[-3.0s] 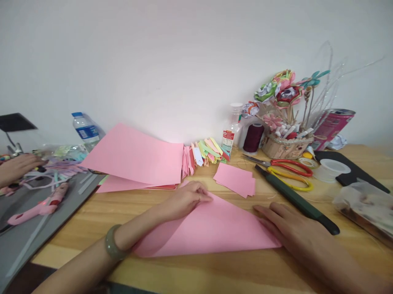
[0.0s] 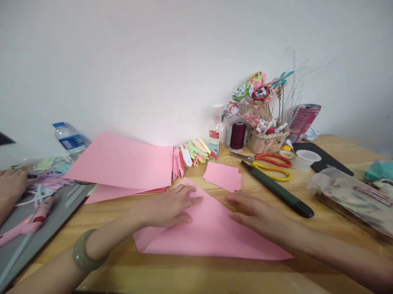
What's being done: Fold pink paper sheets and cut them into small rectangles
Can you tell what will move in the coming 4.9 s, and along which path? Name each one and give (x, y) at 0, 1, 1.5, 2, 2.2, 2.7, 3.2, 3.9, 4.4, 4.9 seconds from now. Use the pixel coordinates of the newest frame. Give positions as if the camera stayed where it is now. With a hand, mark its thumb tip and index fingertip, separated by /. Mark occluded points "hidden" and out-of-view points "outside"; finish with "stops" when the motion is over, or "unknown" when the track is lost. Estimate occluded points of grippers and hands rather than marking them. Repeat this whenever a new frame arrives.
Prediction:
folded pink paper sheet: (206, 229) (249, 140) (228, 150) (223, 200) (223, 198) (222, 206) (221, 219) (226, 222) stops
left hand: (190, 219)/(205, 199) (203, 207)/(200, 200) (189, 186)/(186, 191) (177, 229)/(183, 221) (171, 216)/(178, 213) (150, 219)/(157, 214) (159, 210)/(165, 199) (155, 204)/(162, 202) (150, 206)/(159, 204) (151, 205)/(159, 205)
right hand: (231, 212)/(223, 206) (237, 175)/(237, 181) (220, 176)/(221, 178) (246, 257)/(219, 225) (220, 228)/(200, 219) (213, 231)/(201, 230) (208, 244)/(194, 246) (218, 246)/(199, 239) (220, 235)/(199, 235) (220, 233)/(203, 232)

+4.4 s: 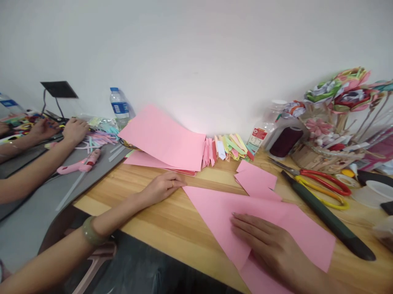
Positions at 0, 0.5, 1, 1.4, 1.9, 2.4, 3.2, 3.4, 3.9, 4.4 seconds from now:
folded pink paper sheet: (261, 229) (262, 231) (263, 232) (263, 228) (259, 225) (259, 225) (258, 222) (257, 222) (259, 224) (259, 224)
left hand: (180, 186)/(187, 186) (180, 185)/(187, 187) (177, 186)/(188, 188) (179, 189)/(188, 189) (176, 186)/(187, 187) (174, 183)/(186, 187) stops
right hand: (253, 238)/(229, 230) (254, 236)/(232, 228) (255, 236)/(233, 229) (255, 235)/(233, 228) (252, 226)/(234, 221) (253, 229)/(240, 224) (264, 247)/(244, 241) (261, 249)/(244, 245) (261, 267)/(240, 260) (262, 266)/(243, 259)

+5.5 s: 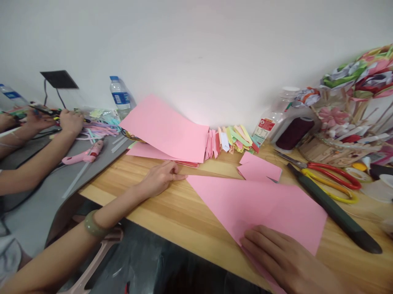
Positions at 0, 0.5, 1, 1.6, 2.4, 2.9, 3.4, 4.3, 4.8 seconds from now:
left hand: (173, 174)/(188, 177) (176, 173)/(183, 176) (214, 235)/(230, 219) (213, 232)/(225, 224) stops
right hand: (267, 256)/(244, 246) (257, 256)/(245, 254) (254, 252)/(247, 255) (234, 223)/(223, 214) (210, 206)/(202, 176) (270, 207)/(260, 176) (269, 217)/(262, 180) (276, 214)/(273, 178) (274, 214)/(282, 182)

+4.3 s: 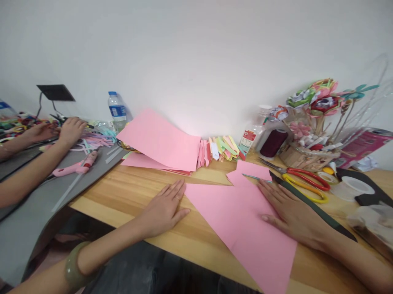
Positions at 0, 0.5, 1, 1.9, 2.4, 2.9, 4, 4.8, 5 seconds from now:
folded pink paper sheet: (249, 222) (246, 224) (244, 225) (251, 55) (242, 93) (255, 212) (227, 198) (224, 191) (226, 191)
stack of small pink paper rectangles: (250, 172) (250, 172) (250, 172) (251, 176) hidden hidden (268, 177) stops
left hand: (188, 210)/(187, 186) (187, 210)/(178, 185) (235, 188)/(240, 188) (212, 68)/(205, 74) (211, 83)/(200, 91) (208, 207)/(222, 213) (190, 206)/(196, 206) (188, 199)/(180, 202) (188, 197)/(179, 201)
right hand: (261, 216)/(257, 183) (260, 217)/(265, 186) (271, 205)/(269, 197) (246, 193)/(246, 184) unknown

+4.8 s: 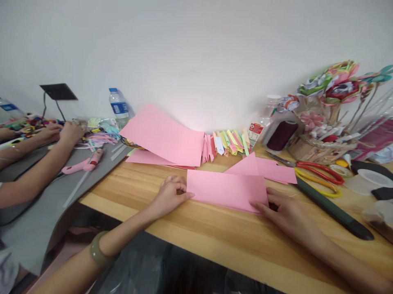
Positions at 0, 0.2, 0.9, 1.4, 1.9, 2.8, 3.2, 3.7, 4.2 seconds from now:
folded pink paper sheet: (230, 186) (232, 186) (232, 188) (232, 188) (232, 188) (232, 189) (231, 189) (232, 189) (223, 197)
left hand: (193, 194)/(186, 198) (194, 193)/(185, 197) (193, 193)/(186, 197) (193, 192)/(185, 197) (194, 194)/(203, 189) (195, 207)/(211, 201) (184, 204)/(190, 199) (176, 202)/(186, 200) (183, 201)/(196, 196)
right hand: (253, 201)/(259, 211) (254, 201)/(260, 213) (257, 205)/(259, 213) (255, 205)/(258, 211) (260, 208)/(251, 197) (289, 233)/(254, 210) (296, 235)/(261, 211) (297, 233)/(265, 213) (259, 234)/(241, 211)

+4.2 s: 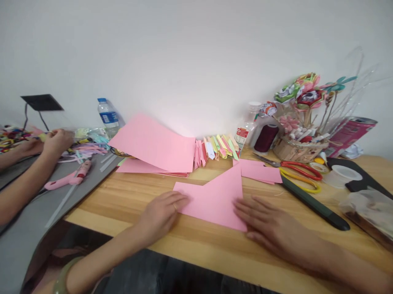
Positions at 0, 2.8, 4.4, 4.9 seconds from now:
folded pink paper sheet: (215, 201) (266, 169) (214, 175) (215, 176)
dark green utility knife: (314, 204) (314, 204) hidden (294, 259)
left hand: (176, 208)/(189, 202) (206, 175)/(200, 174) (230, 231)/(231, 192) unknown
right hand: (250, 234)/(232, 213) (368, 168)/(369, 139) unknown

